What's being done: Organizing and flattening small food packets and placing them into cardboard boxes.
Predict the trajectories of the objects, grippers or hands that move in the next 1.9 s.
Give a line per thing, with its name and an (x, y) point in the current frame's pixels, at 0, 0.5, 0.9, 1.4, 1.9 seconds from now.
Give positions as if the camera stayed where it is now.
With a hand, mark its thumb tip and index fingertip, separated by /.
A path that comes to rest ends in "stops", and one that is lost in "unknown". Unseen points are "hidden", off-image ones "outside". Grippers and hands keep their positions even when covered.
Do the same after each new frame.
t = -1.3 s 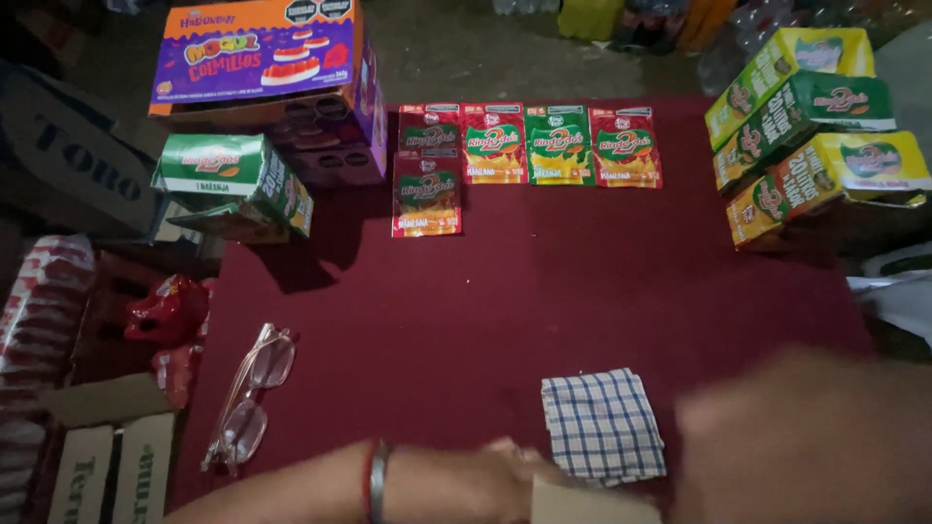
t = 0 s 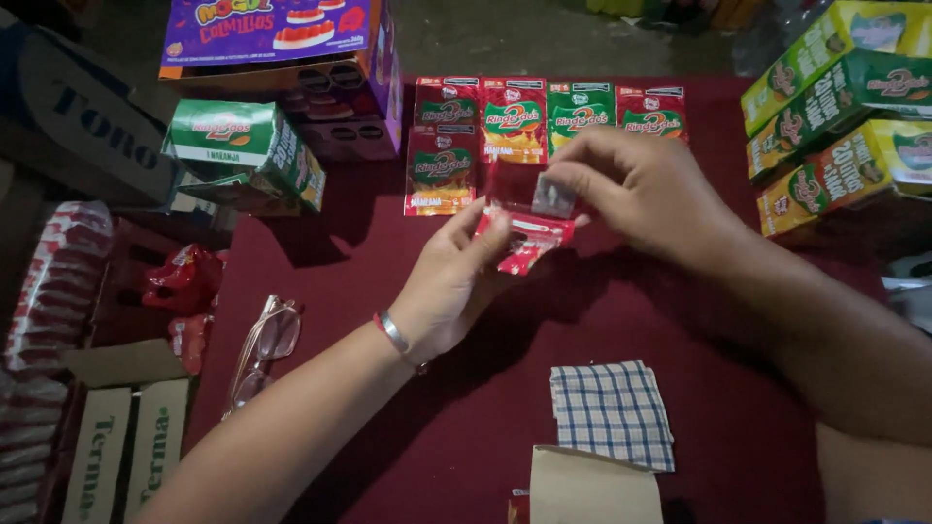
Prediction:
red Rinde 2 drink mix packet: (527, 221) (540, 161) (503, 239) (529, 244) (534, 182)
left hand: (504, 215)/(514, 197) (496, 231)/(512, 233) (487, 231)/(498, 224) (526, 241)/(525, 234) (504, 253)/(473, 201)
right hand: (555, 167)/(544, 165) (577, 160)/(561, 149) (535, 243)/(534, 214) (537, 157)/(545, 207) (532, 116)/(544, 147)

